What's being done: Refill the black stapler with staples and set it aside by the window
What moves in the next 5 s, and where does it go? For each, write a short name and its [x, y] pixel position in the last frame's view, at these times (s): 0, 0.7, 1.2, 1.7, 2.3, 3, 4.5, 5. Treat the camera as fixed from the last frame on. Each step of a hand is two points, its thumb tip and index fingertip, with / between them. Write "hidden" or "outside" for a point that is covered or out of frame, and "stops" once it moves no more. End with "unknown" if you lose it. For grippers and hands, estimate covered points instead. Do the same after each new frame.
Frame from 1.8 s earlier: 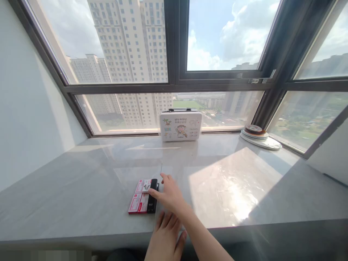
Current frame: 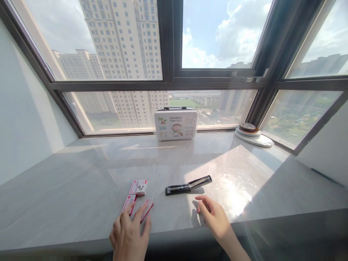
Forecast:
red staple box: [145, 209] [187, 203] [180, 204] [186, 204] [190, 207] [185, 205] stops
left hand: [144, 216]/[145, 203] [177, 209]/[180, 196] [178, 210]/[180, 195] [178, 211]/[179, 195] [173, 197]/[172, 195] [173, 200]/[172, 195] [175, 195]/[175, 191] [175, 195]/[175, 192]
right hand: [198, 201]/[196, 200] [199, 197]/[205, 206] [187, 201]/[184, 204] [197, 199]/[197, 201] [188, 210]/[186, 204] [178, 193]/[176, 191] [179, 186]/[180, 191] [181, 187]/[183, 191]

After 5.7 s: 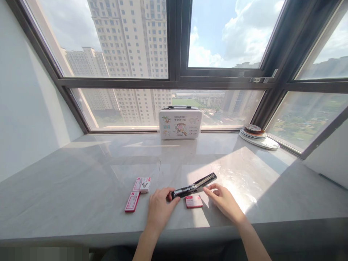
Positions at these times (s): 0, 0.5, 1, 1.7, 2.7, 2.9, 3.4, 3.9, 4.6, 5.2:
black stapler: [192, 188] [183, 189] [194, 186] [190, 196] stops
red staple box: [194, 202] [194, 202] [198, 207] [184, 203] [187, 211] stops
red staple box: [132, 202] [132, 202] [132, 202] [132, 202] [156, 209] [161, 209] [182, 203] [186, 206] stops
red staple box: [137, 184] [137, 184] [137, 184] [137, 184] [137, 184] [137, 184] [137, 184] [137, 184] [142, 212] [183, 200]
left hand: [177, 198]/[176, 193] [177, 198]/[177, 193] [184, 211]/[202, 206] [181, 215]/[182, 192] [158, 216]/[159, 200] [159, 225]/[165, 200] [182, 213]/[183, 193] [176, 200]/[177, 185] [143, 220]/[142, 205] [186, 213]/[185, 189]
right hand: [205, 188]/[206, 193] [183, 192]/[186, 186] [194, 184]/[197, 182] [190, 192]/[187, 193] [192, 196]/[193, 194] [193, 196]/[193, 197] [192, 196]/[190, 193] [193, 197]/[191, 191] stops

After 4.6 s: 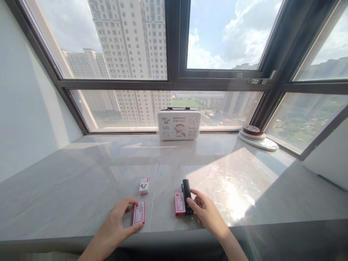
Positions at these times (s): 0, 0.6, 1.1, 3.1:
black stapler: [188, 196] [188, 196] [188, 197] [246, 183]
red staple box: [139, 213] [181, 201] [181, 202] [241, 187]
left hand: [140, 221]/[139, 206] [184, 214]/[183, 190] [177, 204]/[173, 185] [192, 188]/[195, 182]
right hand: [190, 197]/[189, 191] [190, 198]/[188, 191] [191, 200]/[193, 191] [260, 196]/[262, 192]

